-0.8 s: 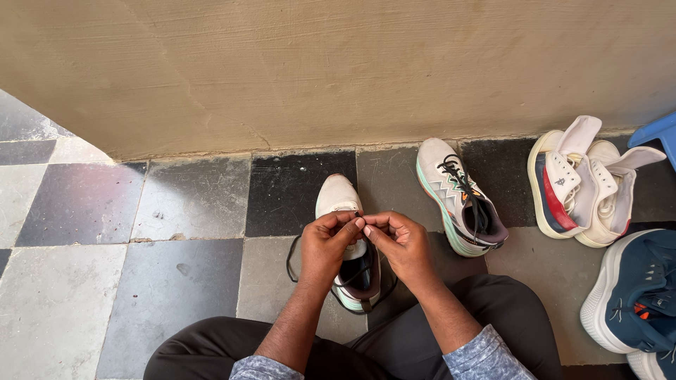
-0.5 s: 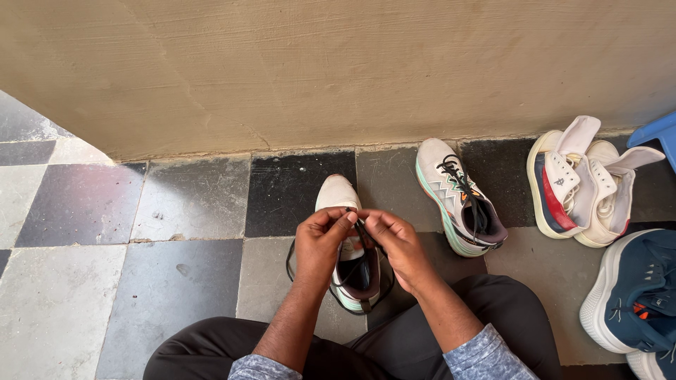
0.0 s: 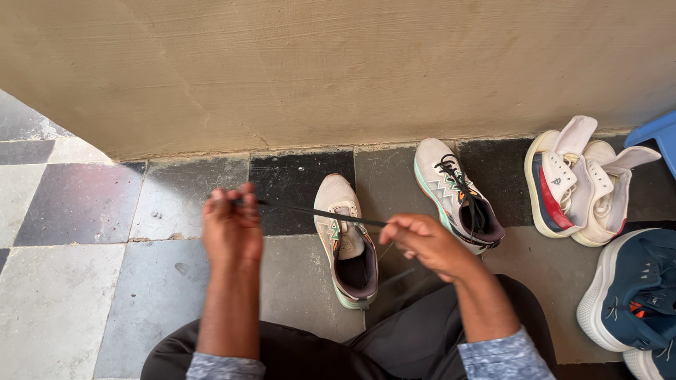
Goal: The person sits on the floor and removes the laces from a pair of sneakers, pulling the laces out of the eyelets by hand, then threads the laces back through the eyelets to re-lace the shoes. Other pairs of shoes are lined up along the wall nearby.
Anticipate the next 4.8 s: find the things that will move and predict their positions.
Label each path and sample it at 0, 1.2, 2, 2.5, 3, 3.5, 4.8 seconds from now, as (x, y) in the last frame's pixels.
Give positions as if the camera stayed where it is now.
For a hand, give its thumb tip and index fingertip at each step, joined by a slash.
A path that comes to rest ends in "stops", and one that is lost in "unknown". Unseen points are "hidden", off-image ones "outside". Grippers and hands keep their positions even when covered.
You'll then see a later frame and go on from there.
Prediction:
black shoelace: (322, 213) (364, 208) (378, 218) (410, 232) (411, 288) (385, 210) (372, 215)
left hand: (216, 189)/(219, 194) (322, 204)/(323, 200) (369, 225)/(368, 221) (383, 245)/(381, 244) (371, 233)/(383, 218) (363, 221)/(380, 212) (360, 219)/(365, 213)
right hand: (390, 227)/(384, 241) (413, 225)/(410, 238) (391, 203)/(367, 211) (453, 186)/(436, 195) (434, 212)/(446, 190) (394, 221)/(395, 217) (365, 231)/(366, 228)

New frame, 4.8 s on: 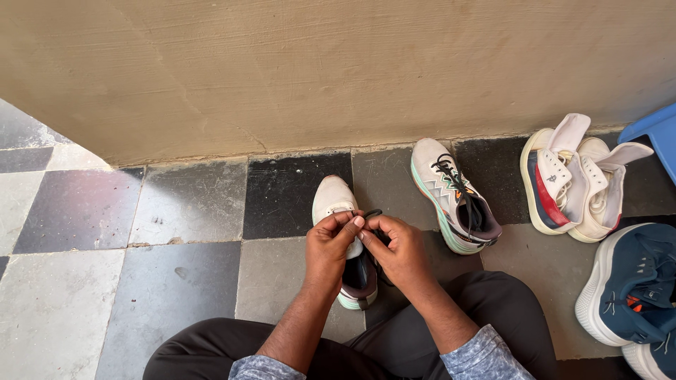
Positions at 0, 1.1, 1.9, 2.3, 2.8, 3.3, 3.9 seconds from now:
right hand: (362, 232)/(363, 229) (374, 226)/(365, 218) (370, 223)/(371, 206) (370, 225)/(367, 211) (369, 227)/(368, 219) (370, 228)/(366, 218) (364, 230)/(363, 222)

